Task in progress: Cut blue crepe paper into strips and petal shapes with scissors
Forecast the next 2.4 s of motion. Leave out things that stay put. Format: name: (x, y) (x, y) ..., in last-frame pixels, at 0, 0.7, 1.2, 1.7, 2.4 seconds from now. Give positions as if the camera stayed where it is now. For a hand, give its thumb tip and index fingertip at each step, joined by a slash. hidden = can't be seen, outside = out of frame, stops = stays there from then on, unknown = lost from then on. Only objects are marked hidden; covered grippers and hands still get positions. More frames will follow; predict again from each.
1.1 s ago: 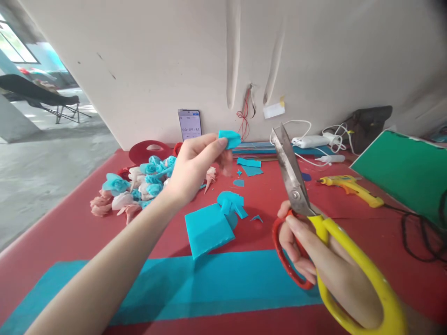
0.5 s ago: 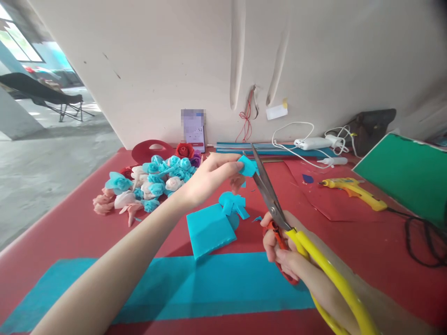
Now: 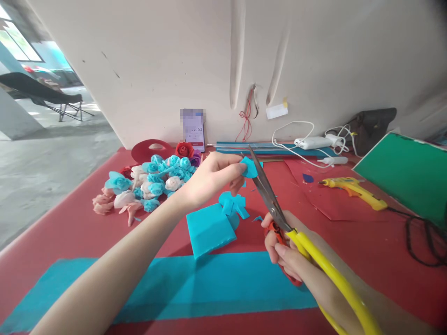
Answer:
scissors with yellow and red handles: (285, 228) (288, 229) (291, 226) (302, 212) (285, 219)
small folded blue crepe paper petal: (249, 167) (253, 172) (256, 171) (236, 154) (258, 159)
left hand: (246, 167)/(236, 189) (253, 172)/(237, 193) (255, 171)/(240, 194) (237, 157)/(230, 179) (257, 166)/(271, 161)
right hand: (271, 237)/(262, 229) (270, 228)/(262, 233) (272, 225)/(264, 234) (277, 215)/(275, 227) (275, 224)/(285, 226)

